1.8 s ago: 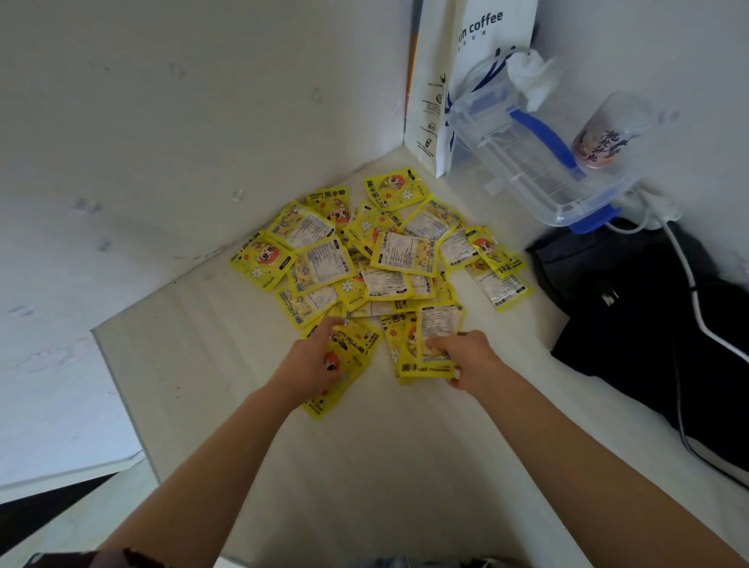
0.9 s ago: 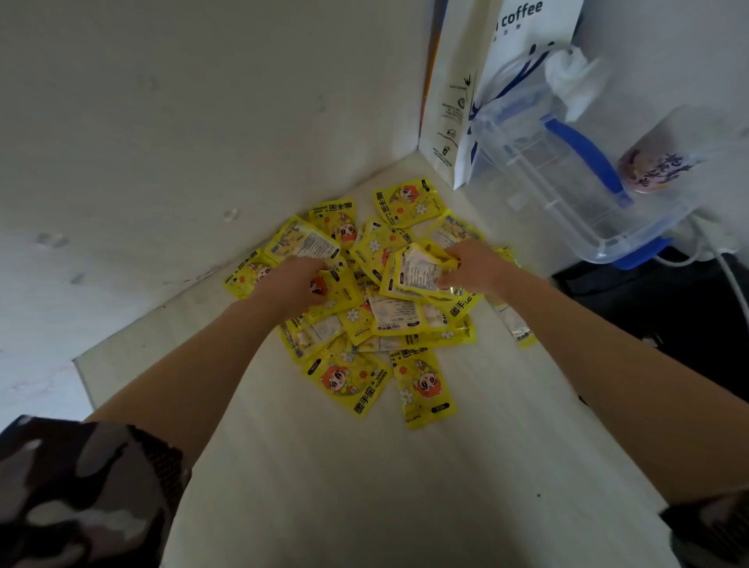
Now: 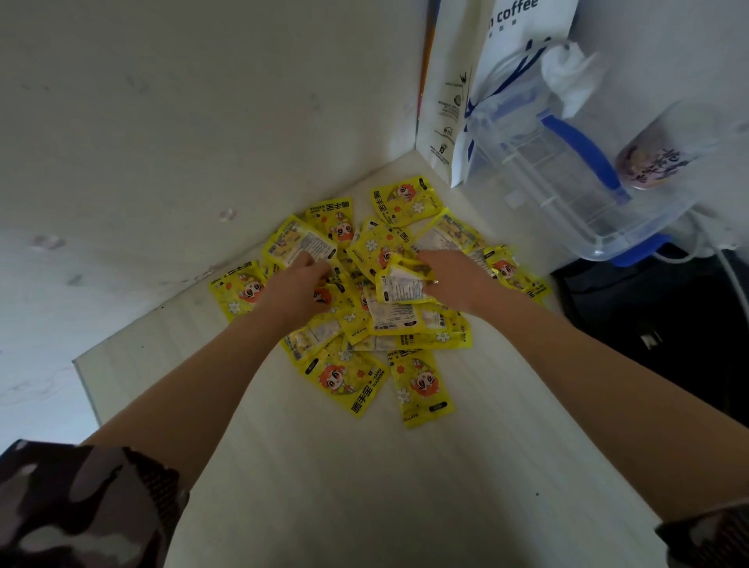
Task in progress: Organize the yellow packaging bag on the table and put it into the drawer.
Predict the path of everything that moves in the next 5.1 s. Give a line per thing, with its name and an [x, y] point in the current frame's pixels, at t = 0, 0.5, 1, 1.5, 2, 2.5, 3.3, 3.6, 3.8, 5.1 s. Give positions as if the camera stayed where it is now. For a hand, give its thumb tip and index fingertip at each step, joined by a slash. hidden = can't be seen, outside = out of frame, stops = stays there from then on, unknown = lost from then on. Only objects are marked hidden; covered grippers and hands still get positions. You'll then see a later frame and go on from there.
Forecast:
bunch of yellow packets: [330, 295] [342, 368] [351, 506] outside outside outside outside outside outside outside
bunch of yellow packets: [407, 285] [440, 352] [447, 554] outside outside outside outside outside outside hidden
left hand: [330, 306]/[327, 277] [357, 363]/[334, 344] [364, 494]/[328, 457] outside outside outside outside outside outside outside
right hand: [428, 285]/[420, 270] [448, 342]/[448, 294] [452, 508]/[463, 456] outside outside outside outside outside outside outside

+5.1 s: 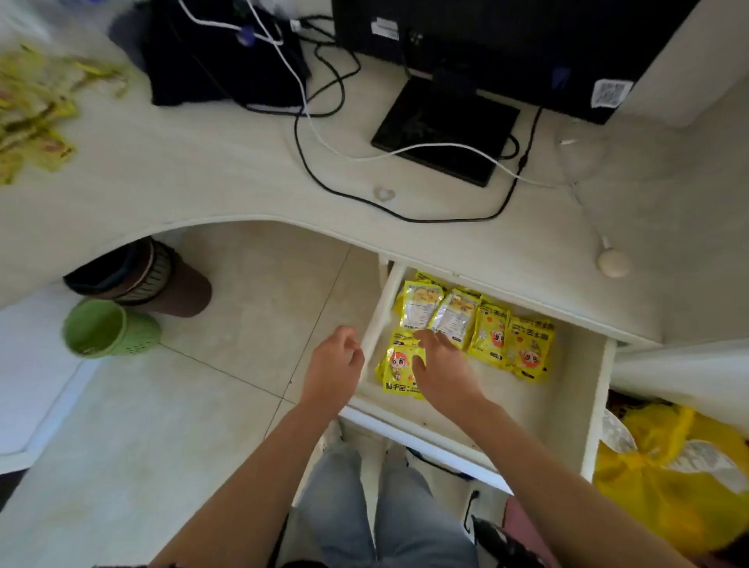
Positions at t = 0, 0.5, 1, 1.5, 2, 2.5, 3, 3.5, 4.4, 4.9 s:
bunch of yellow packets: [46, 152] [46, 152] [46, 152] [46, 152] [46, 152] [46, 156] [58, 168] [34, 157] [13, 106] [17, 126]
left hand: [359, 347]/[358, 333] [178, 379]/[182, 364] [9, 347]/[17, 335] outside outside outside outside outside outside outside
right hand: [418, 353]/[414, 331] [244, 346]/[242, 330] [80, 294]/[85, 282] [17, 198]/[24, 191] [8, 154]/[23, 150] [6, 138]/[45, 127] [28, 169]/[52, 142] [7, 155]/[16, 143] outside outside/[11, 103]

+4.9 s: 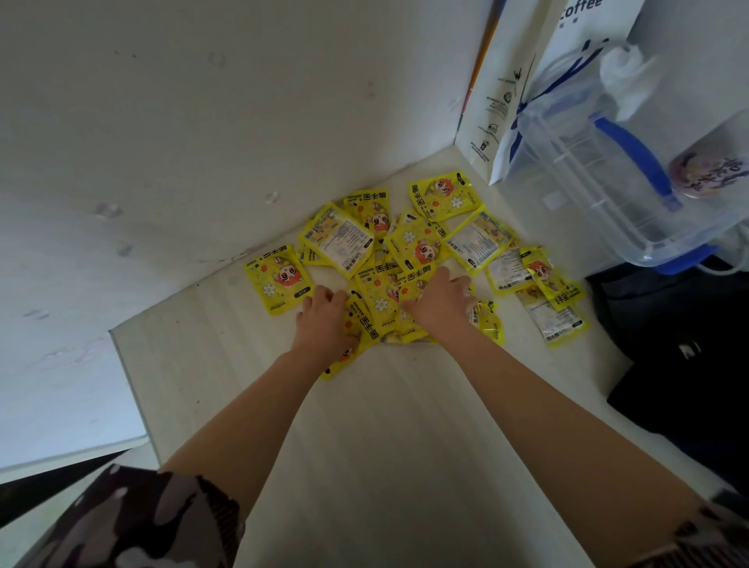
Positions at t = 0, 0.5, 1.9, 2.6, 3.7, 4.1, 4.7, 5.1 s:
bunch of yellow packets: [346, 334] [342, 345] [279, 294] [288, 318] [383, 483] [385, 551] outside outside
bunch of yellow packets: [420, 295] [425, 303] [436, 308] [444, 314] [473, 480] outside outside outside
left hand: [353, 341]/[341, 302] [342, 355]/[330, 324] [267, 294]/[292, 270] [273, 333]/[282, 294] [400, 479]/[375, 443] [401, 548]/[389, 500] outside outside
right hand: [400, 303]/[439, 279] [402, 306]/[448, 287] [443, 328]/[438, 291] [445, 324]/[443, 297] [464, 480]/[477, 451] outside outside outside

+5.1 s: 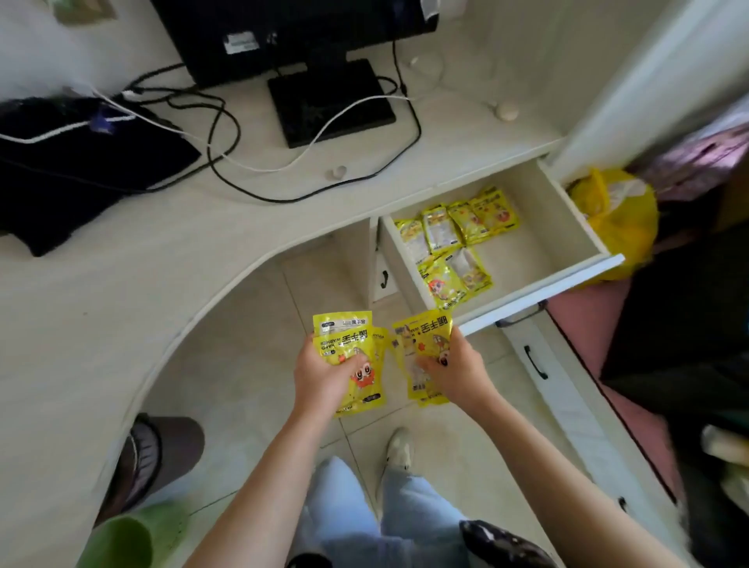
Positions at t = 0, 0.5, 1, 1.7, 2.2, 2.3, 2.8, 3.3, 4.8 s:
bunch of yellow packets: [351, 362] [444, 280] [464, 248] [506, 248] [502, 246] [503, 245] [516, 247] [526, 238] hidden
bunch of yellow packets: [426, 356] [515, 277] [524, 229] [543, 225] [527, 234] [527, 235] [530, 234] [540, 208] hidden
left hand: [365, 357]/[341, 338] [457, 277]/[426, 262] [478, 242]/[430, 237] [512, 240]/[468, 251] [508, 239]/[479, 243] [511, 238]/[480, 243] [500, 241]/[480, 232] [486, 247]/[476, 243] [108, 451]/[102, 447]
right hand: [419, 355]/[429, 332] [506, 282]/[511, 264] [521, 233]/[528, 222] [535, 228]/[538, 224] [517, 242]/[517, 238] [517, 241]/[517, 238] [531, 234]/[527, 229] [528, 220]/[513, 214] [167, 353]/[162, 352]

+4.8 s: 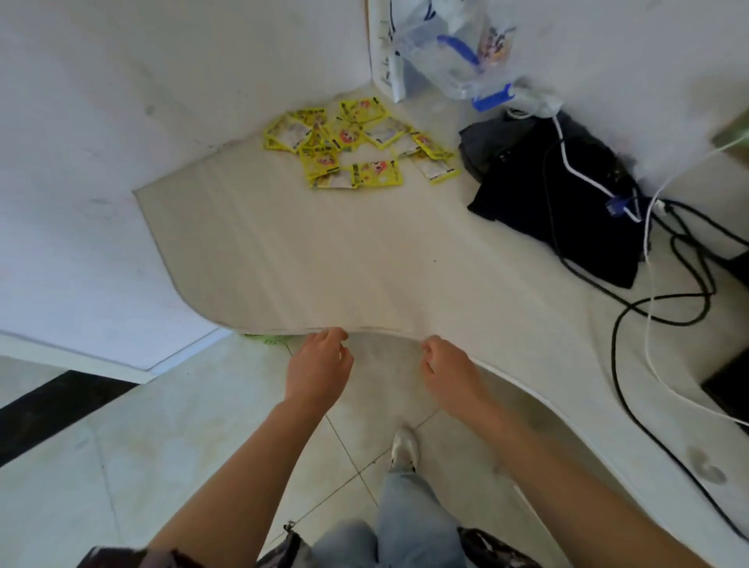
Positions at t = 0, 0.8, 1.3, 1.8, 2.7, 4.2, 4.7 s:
bunch of yellow packets: [320, 162] [320, 162] [323, 161] [324, 176] [333, 173] [349, 185] [374, 136]
bunch of yellow packets: [377, 173] [377, 173] [373, 173] [372, 187] [394, 181] [401, 171] [416, 182]
left hand: [343, 343]/[344, 332] [312, 203]/[320, 198] [301, 158]/[323, 149] [319, 159]/[343, 154] [323, 162]/[329, 152] [339, 170]/[354, 155] [362, 126]/[367, 120]
right hand: [426, 354]/[423, 343] [385, 206]/[386, 203] [381, 165]/[382, 160] [379, 167]/[375, 159] [400, 168]/[406, 164] [405, 159]/[409, 146] [422, 168]/[429, 165]

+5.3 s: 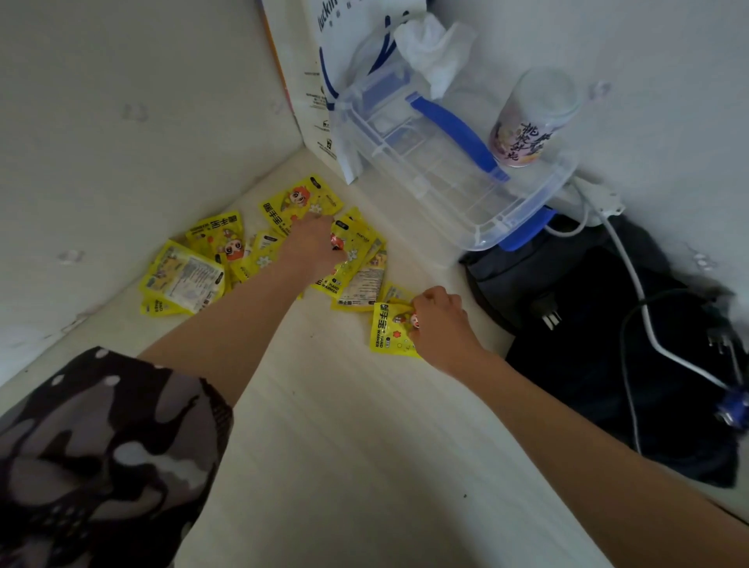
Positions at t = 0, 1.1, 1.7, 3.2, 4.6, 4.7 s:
bunch of yellow packets: [339, 255] [321, 395] outside outside outside outside
bunch of yellow packets: [398, 327] [418, 410] outside outside outside outside
left hand: [345, 253]/[326, 222] [332, 403]/[309, 388] outside outside outside outside
right hand: [414, 321]/[419, 308] [432, 418]/[439, 412] outside outside outside outside

